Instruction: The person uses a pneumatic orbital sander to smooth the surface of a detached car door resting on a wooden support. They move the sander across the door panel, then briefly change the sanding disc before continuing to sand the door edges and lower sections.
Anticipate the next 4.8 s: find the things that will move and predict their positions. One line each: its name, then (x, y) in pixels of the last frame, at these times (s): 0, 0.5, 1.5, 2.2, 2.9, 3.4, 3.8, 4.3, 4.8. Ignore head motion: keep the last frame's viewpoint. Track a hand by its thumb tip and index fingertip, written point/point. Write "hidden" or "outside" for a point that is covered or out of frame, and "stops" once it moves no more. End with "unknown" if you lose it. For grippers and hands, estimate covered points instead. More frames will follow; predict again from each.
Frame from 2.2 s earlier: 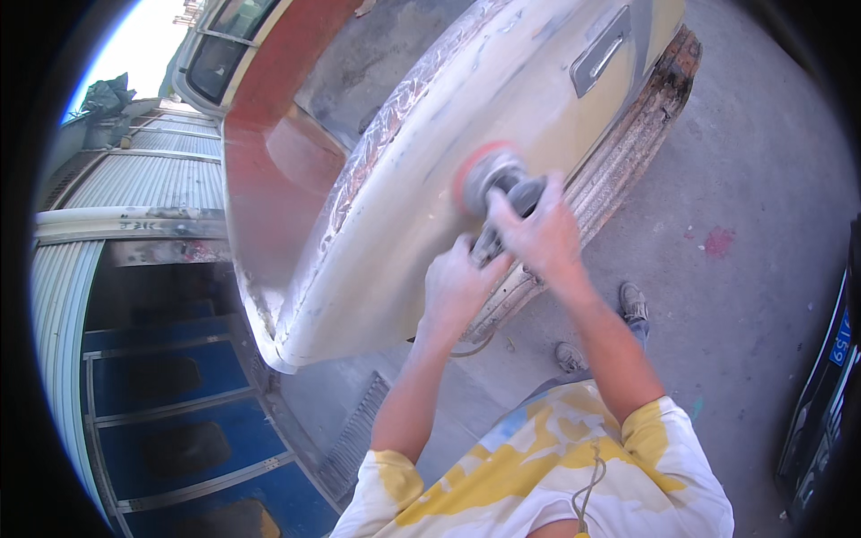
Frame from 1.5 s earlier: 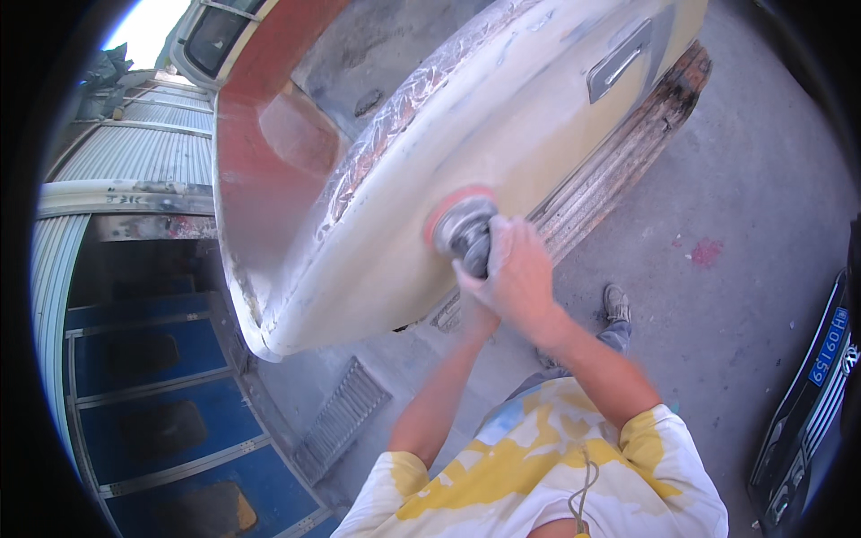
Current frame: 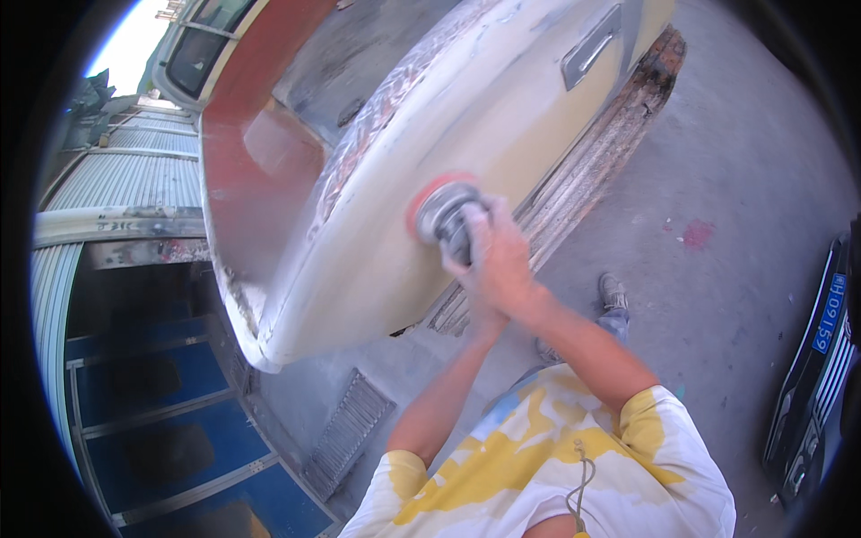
pneumatic orbital sander with red pad: (452, 215) (466, 202) (503, 164) (488, 178) (505, 163) (474, 201) (454, 227) (460, 215) (406, 272)
left hand: (512, 262)/(487, 240) (538, 242)/(517, 218) (557, 230)/(539, 209) (537, 241)/(497, 211) (532, 248)/(496, 206) (517, 266)/(477, 225) (509, 262)/(476, 227) (500, 273)/(482, 245) (462, 303)/(423, 277)
right hand: (449, 248)/(466, 207) (473, 227)/(489, 182) (503, 195)/(530, 144) (483, 207)/(516, 162) (494, 181)/(532, 149) (470, 213)/(505, 174) (454, 254)/(479, 210) (451, 239)/(483, 200) (404, 297)/(418, 265)

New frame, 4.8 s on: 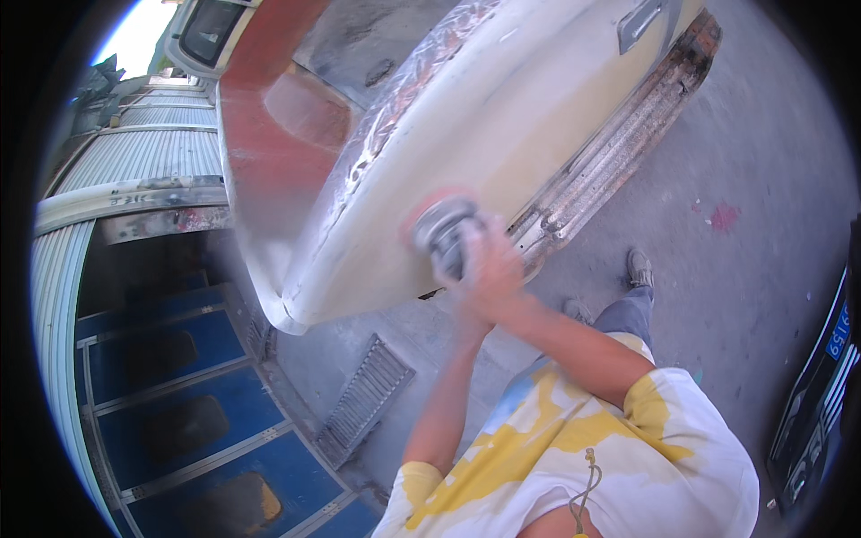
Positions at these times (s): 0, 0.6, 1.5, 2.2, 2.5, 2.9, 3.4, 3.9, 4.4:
pneumatic orbital sander with red pad: (445, 229) (404, 266) (468, 190) (509, 150) (463, 192) (549, 98) (465, 145) (478, 111) (572, 20)
left hand: (501, 264)/(461, 236) (479, 277)/(438, 251) (508, 242)/(486, 227) (528, 220)/(509, 197) (525, 221)/(493, 192) (557, 185)/(540, 181) (481, 226)/(448, 229) (481, 212)/(438, 208) (570, 123)/(527, 115)
right hand: (442, 255)/(461, 220) (410, 294)/(415, 265) (459, 214)/(498, 182) (494, 171)/(536, 147) (463, 207)/(499, 175) (541, 116)/(581, 101) (476, 151)/(515, 137) (497, 110)/(529, 107) (586, 23)/(611, 32)

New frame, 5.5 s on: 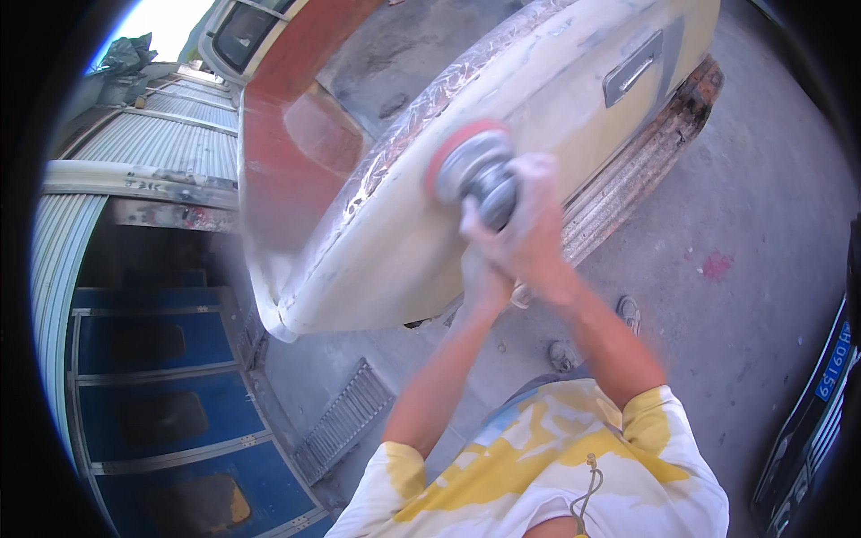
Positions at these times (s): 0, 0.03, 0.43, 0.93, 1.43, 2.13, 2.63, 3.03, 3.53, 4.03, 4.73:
pneumatic orbital sander with red pad: (476, 171) (459, 186) (501, 189) (480, 196) (481, 204) (498, 199) (519, 186) (532, 176) (590, 120) (471, 213) (432, 259)
left hand: (528, 230)/(506, 208) (521, 239)/(499, 216) (545, 260)/(534, 234) (541, 258)/(521, 218) (541, 256)/(531, 230) (537, 264)/(524, 243) (491, 293)/(477, 270) (440, 273)/(451, 227) (495, 228)/(505, 173) (388, 314)/(383, 277) (369, 193)/(358, 153)
right hand: (474, 198)/(514, 161) (453, 222)/(488, 181) (495, 218)/(522, 182) (480, 224)/(509, 189) (482, 228)/(507, 190) (488, 225)/(519, 193) (515, 202)/(545, 175) (527, 188)/(558, 165) (586, 125)/(616, 113) (466, 236)/(495, 208) (428, 282)/(450, 254)

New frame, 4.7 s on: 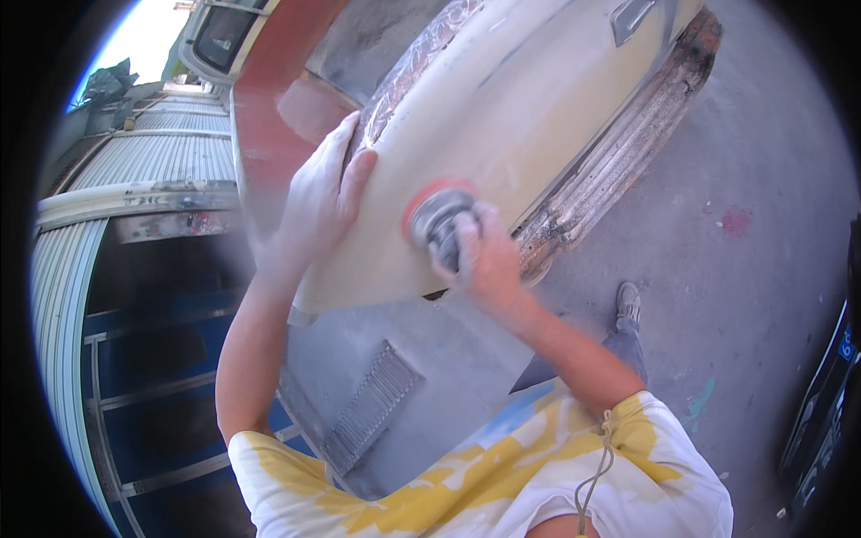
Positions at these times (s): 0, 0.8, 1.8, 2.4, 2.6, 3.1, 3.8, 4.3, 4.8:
pneumatic orbital sander with red pad: (443, 221) (485, 157) (458, 179) (441, 185) (431, 196) (408, 244) (398, 206) (393, 204) (399, 212)
left hand: (365, 153)/(351, 116) (366, 99)/(364, 81) (349, 101)/(359, 87) (349, 97)/(362, 84) (347, 97)/(362, 85) (347, 98)/(362, 86) (331, 91)/(363, 84) stops
right hand: (441, 246)/(462, 212) (475, 173)/(513, 154) (448, 206)/(481, 188) (439, 201)/(473, 183) (430, 209)/(460, 189) (406, 246)/(433, 224) (398, 237)/(428, 211) (395, 237)/(421, 212) (398, 233)/(426, 205)

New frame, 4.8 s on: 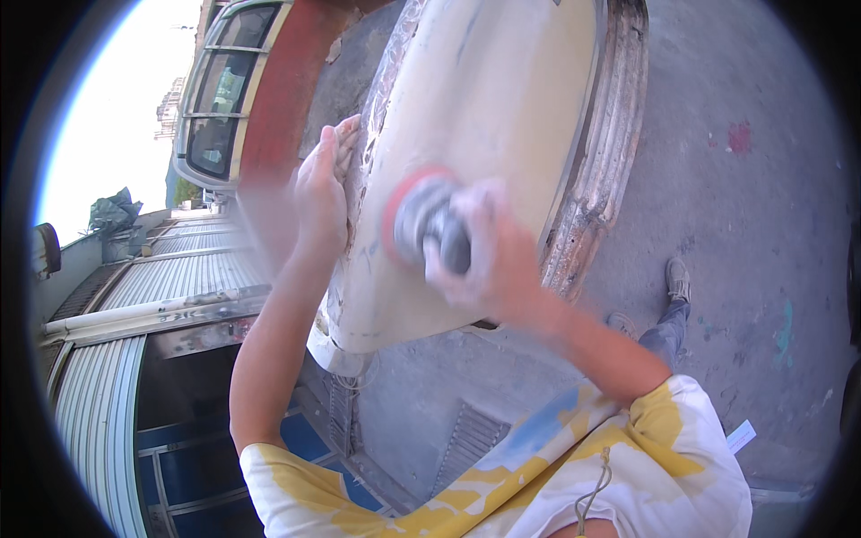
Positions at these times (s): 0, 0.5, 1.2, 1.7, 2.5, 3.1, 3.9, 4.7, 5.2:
pneumatic orbital sander with red pad: (428, 221) (437, 284) (456, 130) (497, 112) (477, 68) (513, 37) (513, 39) (511, 25) (534, 54)
left hand: (322, 125)/(354, 120) (325, 122)/(357, 120) (318, 133)/(346, 126) (324, 140)/(347, 131) (309, 157)/(339, 148) (304, 175)/(334, 166) (300, 181)/(328, 170) (314, 194)/(335, 185) (323, 196)/(338, 194)
right hand: (434, 246)/(452, 202) (436, 299)/(451, 268) (468, 141)/(493, 110) (496, 127)/(518, 98) (489, 72)/(512, 52) (517, 39)/(537, 27) (518, 25)/(540, 16) outside/(536, 7) (536, 29)/(556, 42)

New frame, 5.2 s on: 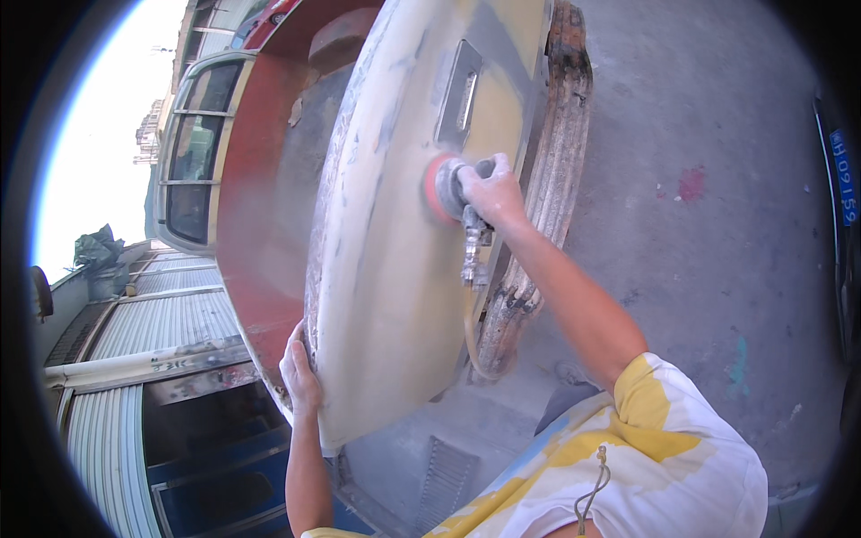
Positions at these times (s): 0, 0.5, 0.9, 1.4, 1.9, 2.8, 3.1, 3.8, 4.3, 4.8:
pneumatic orbital sander with red pad: (453, 187) (458, 193) (451, 197) (433, 182) (493, 221) (493, 257) (397, 226) (402, 145) (402, 133) (406, 116)
left hand: (292, 339)/(303, 322) (290, 345)/(299, 328) (291, 348)/(299, 331) (301, 343)/(302, 324) (411, 179)/(404, 124) (367, 364)/(361, 319) (418, 378)/(382, 337) (429, 228)/(393, 218) (425, 219)/(395, 207) (437, 198)/(406, 186)
right hand: (454, 164)/(479, 163) (464, 178)/(484, 174) (460, 188)/(481, 183) (436, 190)/(459, 172) (494, 218)/(524, 200) (496, 244)/(516, 233) (404, 212)/(429, 199) (424, 118)/(438, 124) (423, 117)/(439, 122) (422, 102)/(443, 101)

